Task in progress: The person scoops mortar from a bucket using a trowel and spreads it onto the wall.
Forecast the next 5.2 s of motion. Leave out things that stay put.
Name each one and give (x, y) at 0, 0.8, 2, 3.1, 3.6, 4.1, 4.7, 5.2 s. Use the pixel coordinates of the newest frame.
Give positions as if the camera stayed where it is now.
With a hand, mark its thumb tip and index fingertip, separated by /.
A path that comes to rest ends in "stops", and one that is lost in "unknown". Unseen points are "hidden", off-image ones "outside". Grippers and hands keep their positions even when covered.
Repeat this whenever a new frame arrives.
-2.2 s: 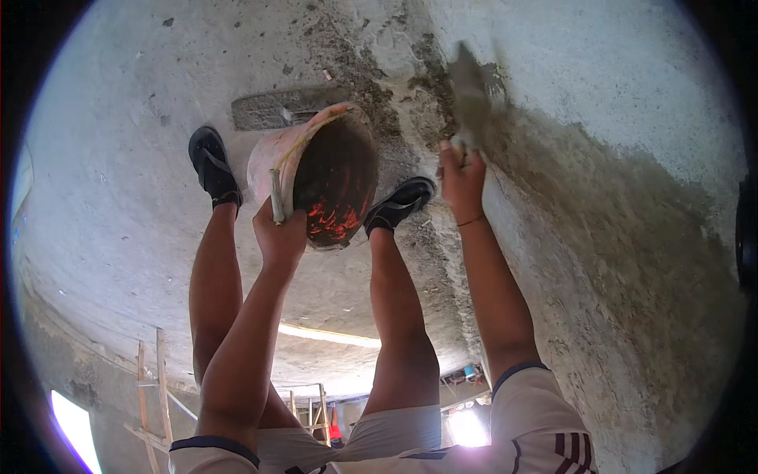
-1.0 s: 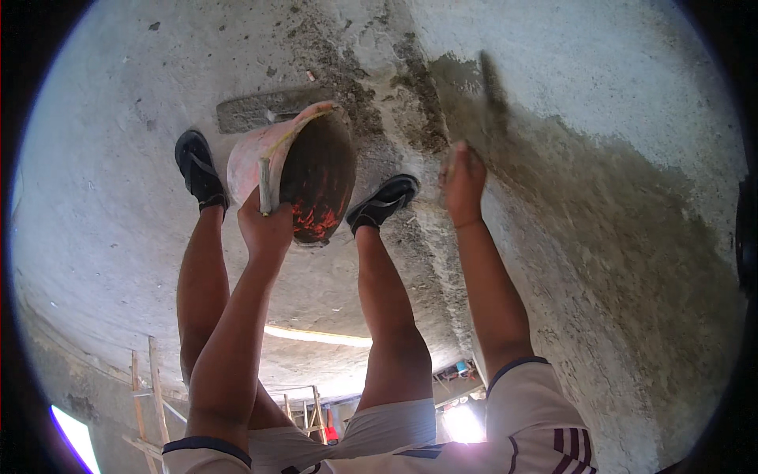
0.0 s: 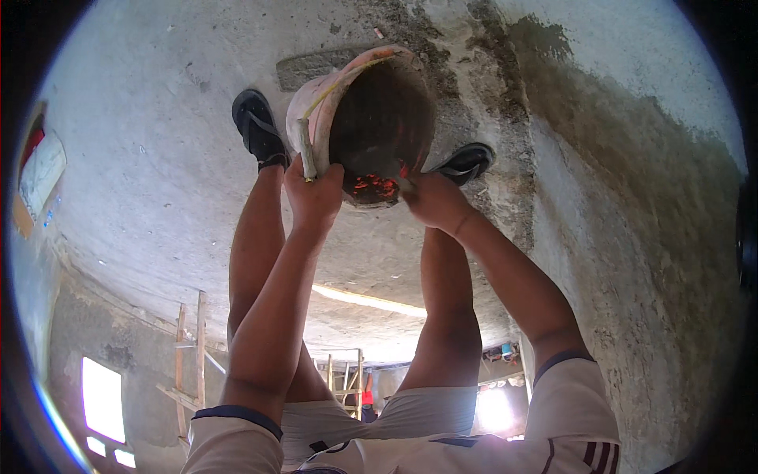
pointed metal trowel: (381, 162) (390, 119) (529, 87) (559, 115) (550, 106) (544, 96) (531, 85) (529, 92)
right hand: (406, 190)/(409, 182) (399, 150)/(408, 146) (507, 111)/(501, 115) (525, 141)/(514, 146) (532, 140)/(516, 144) (522, 129)/(514, 137) (512, 114)/(510, 117) (509, 118)/(501, 127)

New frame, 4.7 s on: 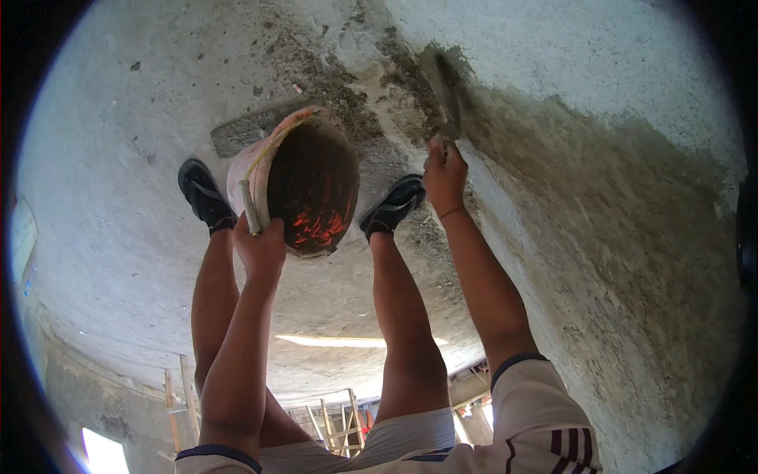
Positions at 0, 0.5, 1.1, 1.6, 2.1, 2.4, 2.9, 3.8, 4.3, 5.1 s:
pointed metal trowel: (448, 109) (447, 116) (460, 132) (382, 170) (321, 176) (309, 174) (319, 160) (424, 128) (455, 129) (450, 128)
left hand: (273, 219)/(271, 212) (276, 218)/(273, 209) (278, 218)/(273, 211) (273, 220)/(270, 212) (264, 227)/(263, 225) (262, 231)/(262, 231) (264, 231)/(257, 223) (266, 229)/(264, 224) stops
right hand: (432, 143)/(433, 146) (430, 148)/(425, 158) (450, 173)/(441, 182) (392, 200)/(390, 199) (318, 217)/(316, 202) (321, 209)/(323, 200) (326, 192)/(335, 187) (404, 172)/(408, 176) (436, 165)/(432, 174) (437, 162)/(434, 177)

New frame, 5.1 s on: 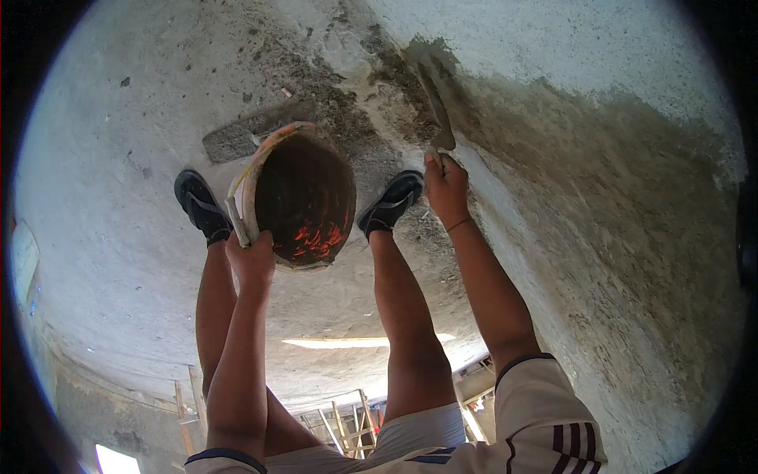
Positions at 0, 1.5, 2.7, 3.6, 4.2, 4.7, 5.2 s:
pointed metal trowel: (439, 121) (486, 131) (460, 110) (469, 120) (487, 106) (453, 98) (457, 112)
right hand: (428, 156)/(426, 171) (462, 173)/(450, 181) (452, 162)/(452, 173) (452, 170)/(454, 171) (453, 161)/(455, 164) (446, 149)/(450, 159) (446, 162)/(442, 168)

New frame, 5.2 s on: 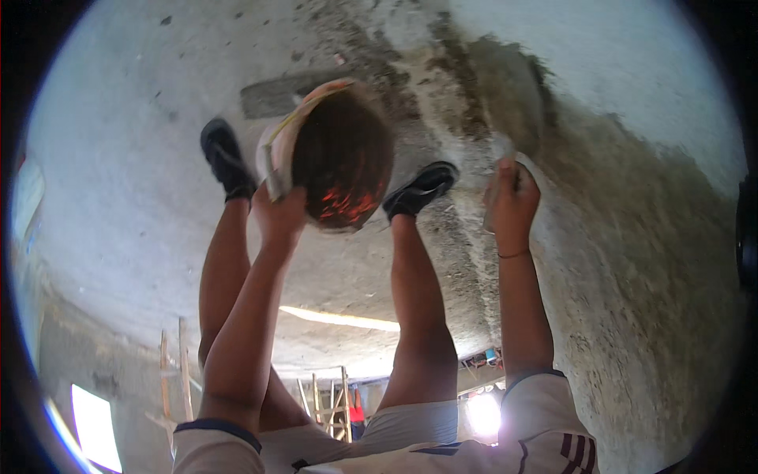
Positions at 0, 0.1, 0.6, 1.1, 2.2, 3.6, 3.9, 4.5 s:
pink mortar bucket: (330, 153) (336, 152) (334, 151) (339, 155) (330, 170) (331, 159) stops
pointed metal trowel: (516, 118) (538, 135) (341, 187) (355, 155) (374, 152) (470, 82) stops
right hand: (497, 164)/(490, 168) (498, 174)/(489, 174) (357, 219)/(362, 216) (367, 178)/(380, 178) (411, 193)/(418, 167) (450, 114)/(455, 129) (458, 108)/(461, 125) (454, 111)/(454, 122)

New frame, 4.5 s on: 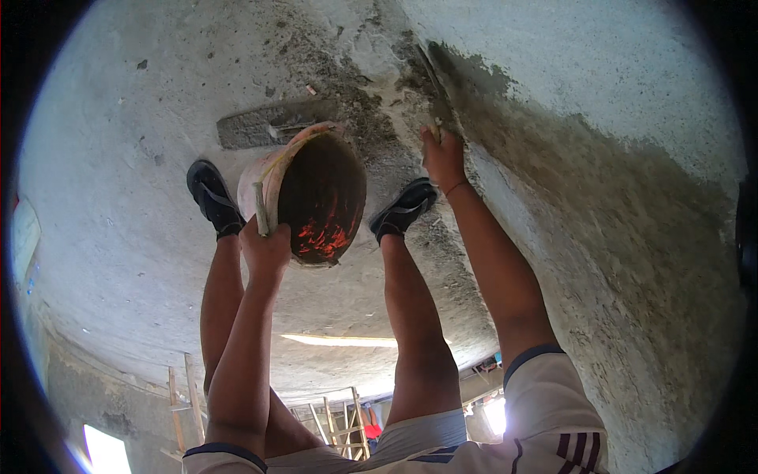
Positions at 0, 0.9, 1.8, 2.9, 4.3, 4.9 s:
pink mortar bucket: (307, 193) (307, 194) (259, 194) (256, 193) (280, 181) (287, 187)
pointed metal trowel: (436, 95) (452, 101) (456, 87) (454, 66) (312, 199) (304, 178)
left hand: (279, 225)/(276, 218) (279, 226)/(276, 216) (244, 227)/(243, 213) (244, 227)/(243, 213) (250, 230)/(250, 227) (259, 231)/(258, 228)
right hand: (423, 128)/(425, 138) (438, 132)/(448, 144) (447, 113)/(462, 131) (457, 89)/(464, 113) (332, 223)/(336, 221) (322, 196)/(318, 195)

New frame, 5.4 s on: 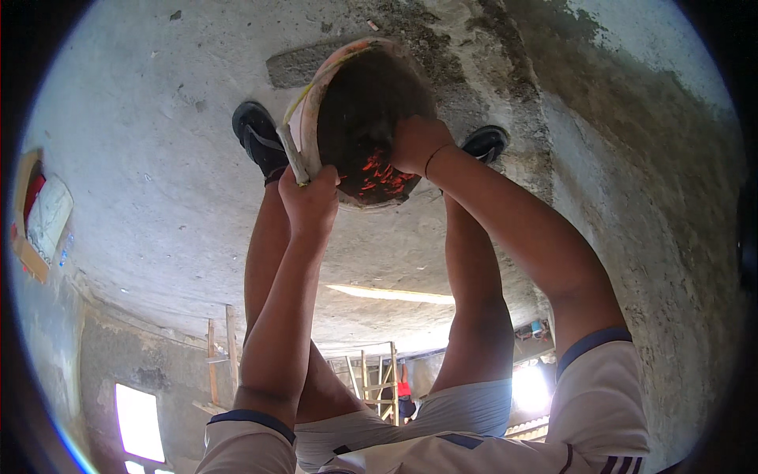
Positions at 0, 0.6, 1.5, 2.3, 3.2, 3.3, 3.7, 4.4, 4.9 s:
pink mortar bucket: (361, 121) (362, 115) (307, 16) (299, 14) (313, 7) (307, 6) (318, 10) (322, 7) (328, 8)
pointed metal trowel: (381, 121) (380, 103) outside (320, 9) (310, 18) (316, 22) outside (346, 10) (338, 42)
left hand: (331, 170)/(327, 160) (328, 166)/(328, 158) (249, 16)/(238, 11) (235, 13)/(226, 10) outside outside outside outside outside
right hand: (401, 148)/(406, 147) (406, 131)/(407, 128) (355, 12)/(358, 13) (335, 42)/(337, 41) (335, 42)/(322, 35) (357, 51)/(352, 43) (357, 23)/(358, 16) (358, 37)/(365, 30) (352, 73)/(353, 63)

